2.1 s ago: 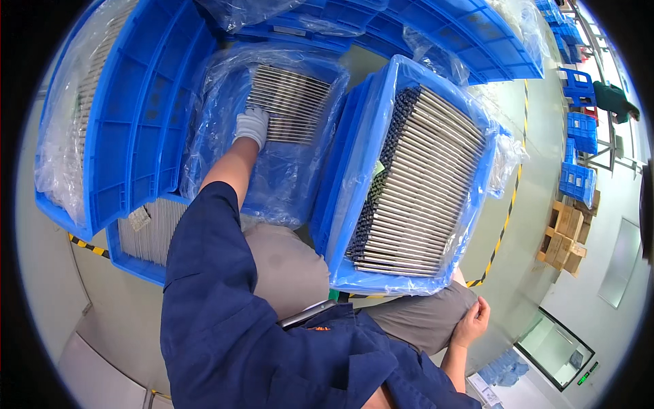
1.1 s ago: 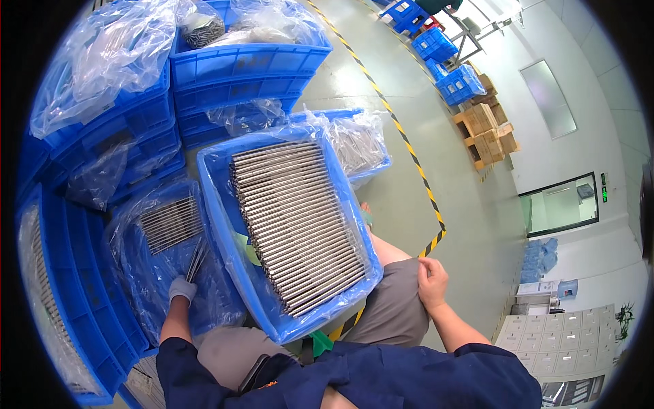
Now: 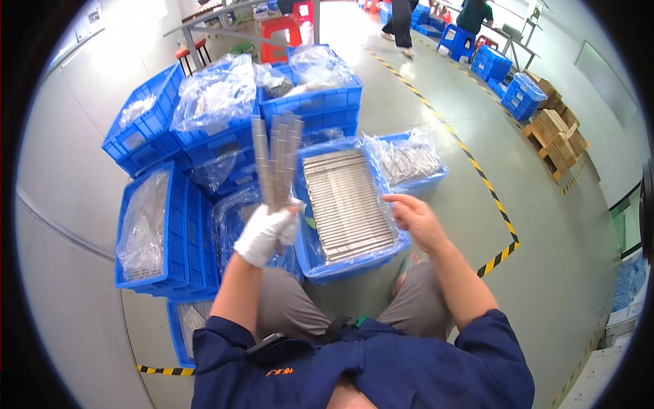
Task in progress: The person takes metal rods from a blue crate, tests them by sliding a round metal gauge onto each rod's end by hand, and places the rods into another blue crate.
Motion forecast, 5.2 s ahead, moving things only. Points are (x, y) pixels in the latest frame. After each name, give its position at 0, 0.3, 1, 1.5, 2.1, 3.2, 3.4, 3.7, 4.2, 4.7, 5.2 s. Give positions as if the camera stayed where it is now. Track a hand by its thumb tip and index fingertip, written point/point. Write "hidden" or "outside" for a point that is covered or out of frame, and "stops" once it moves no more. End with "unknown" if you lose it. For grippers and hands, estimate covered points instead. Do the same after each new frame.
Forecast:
bunch of metal rods: (277, 174) (374, 209) (387, 190) (386, 197) (361, 183) (342, 189) (344, 189) (347, 191) (347, 193) (350, 192) (343, 191)
round metal ring gauge: hidden hidden hidden hidden hidden hidden (413, 171) (409, 173) (406, 175) (397, 183) (396, 178)
left hand: (297, 206)/(299, 207) (376, 228)/(374, 238) (338, 197)/(354, 198) (369, 205)/(397, 222) (365, 203)/(371, 211) (346, 214)/(349, 210) (347, 214)/(349, 211) (350, 217)/(354, 215) (353, 218)/(355, 215) (356, 219)/(358, 216) (342, 213)/(344, 210)
right hand: (399, 206)/(388, 196) (369, 197)/(357, 198) (369, 185)/(368, 187) (373, 199)/(371, 201) (392, 194)/(391, 183) (385, 188)/(379, 181) (412, 171)/(406, 161) (410, 171)/(402, 162) (403, 177)/(399, 167) (399, 182)/(398, 171) (392, 184)/(389, 164)

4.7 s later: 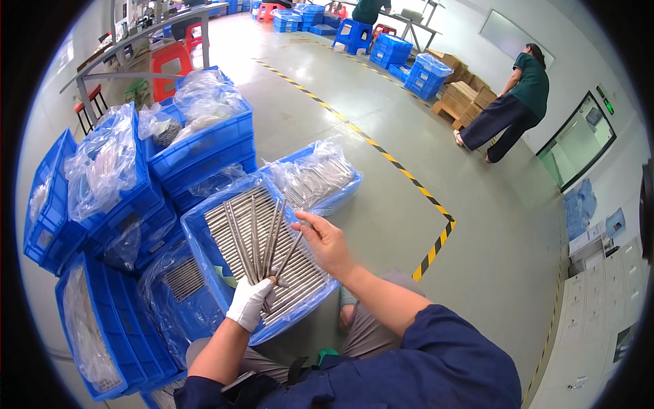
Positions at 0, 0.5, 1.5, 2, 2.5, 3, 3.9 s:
left hand: (274, 277)/(275, 271) (258, 275)/(259, 269) (259, 280)/(261, 271) (258, 279)/(262, 271) (254, 271)/(259, 274) (254, 272)/(258, 275) (265, 275)/(264, 275)
right hand: (308, 224)/(303, 211) (300, 231)/(291, 206) (310, 239)/(298, 223) (307, 243)/(294, 227) (308, 242)/(296, 225) (307, 244)/(294, 227) (319, 239)/(306, 221)

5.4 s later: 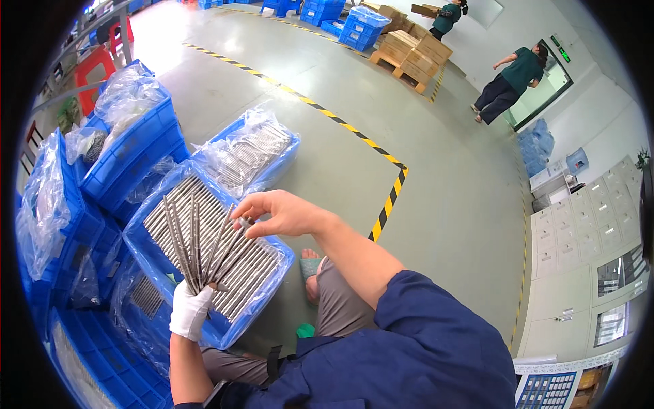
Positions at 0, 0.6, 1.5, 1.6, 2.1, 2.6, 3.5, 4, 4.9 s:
bunch of metal rods: (198, 252) (208, 254) (223, 256) (222, 256) (214, 259) (221, 261) (235, 266) (237, 267) (268, 291)
round metal ring gauge: (245, 222) (250, 196) (245, 217) (244, 216) (248, 215) (247, 208) (253, 203) (249, 223) (257, 211)
left hand: (211, 285)/(213, 281) (214, 289)/(217, 287) (222, 282)/(224, 281) (222, 280)/(222, 280) (220, 281)/(215, 273) (226, 289)/(218, 278) (232, 294)/(229, 282) (236, 293)/(229, 277) (249, 302)/(253, 313)
right hand: (247, 240)/(232, 221) (251, 199)/(241, 192) (243, 219)/(240, 221) (242, 218)/(241, 220) (245, 220)/(240, 216) (247, 212)/(236, 208) (254, 209)/(241, 200) (252, 231)/(238, 220) (258, 219)/(242, 213)

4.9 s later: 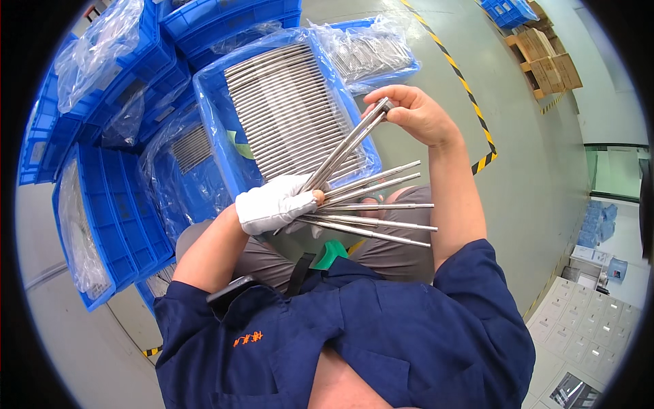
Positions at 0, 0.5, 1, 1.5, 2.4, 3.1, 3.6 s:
bunch of metal rods: (349, 192) (348, 190) (346, 196) (355, 199) (358, 203) (270, 106) (270, 73)
round metal ring gauge: (386, 106) (375, 120) (411, 93) (405, 113) (394, 125) (441, 71) (456, 83)
left hand: (325, 194)/(317, 207) (325, 191)/(314, 208) (327, 201)/(318, 214) (335, 203)/(320, 216) (339, 213)/(333, 215) (258, 136)/(254, 119) (245, 87)/(252, 72)
right hand: (386, 114)/(364, 100) (372, 138)/(354, 116) (404, 112)/(386, 90) (412, 125)/(386, 100) (396, 137)/(379, 110) (453, 70)/(435, 53) (468, 83)/(447, 64)

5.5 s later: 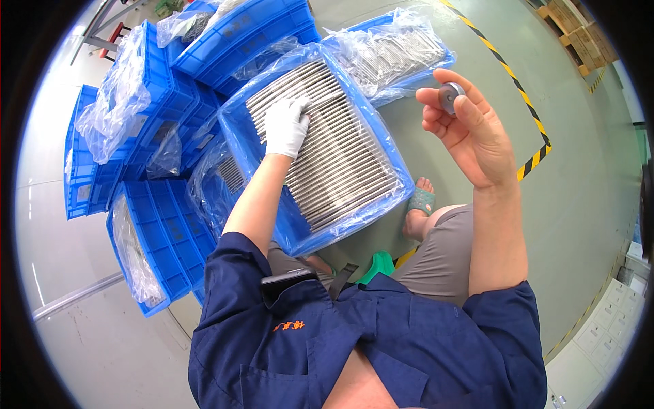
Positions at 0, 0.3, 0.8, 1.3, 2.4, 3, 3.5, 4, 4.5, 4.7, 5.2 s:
round metal ring gauge: hidden (443, 100) (440, 103) (366, 201) hidden hidden hidden hidden hidden hidden hidden
left hand: (306, 114)/(309, 103) (315, 120)/(317, 117) (247, 112)/(267, 108) (241, 110)/(249, 105) (211, 169)/(197, 159) (220, 167)/(209, 158) (217, 169)/(210, 159) (225, 162)/(220, 154) (230, 160)/(227, 154) (233, 157)/(233, 151) (217, 180)/(213, 168)

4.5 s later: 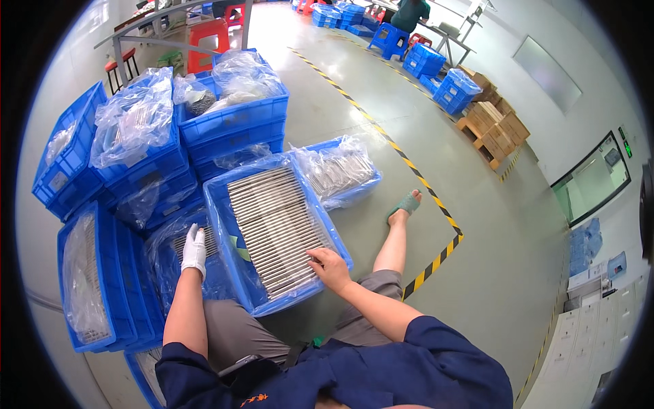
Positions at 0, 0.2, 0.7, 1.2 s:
left hand: (200, 229)/(195, 224) (204, 227)/(201, 223) (185, 242)/(181, 232) (186, 285)/(185, 272)
right hand: (311, 262)/(310, 252) (309, 263)/(309, 252) (316, 261)/(313, 251) (330, 256)/(331, 244)

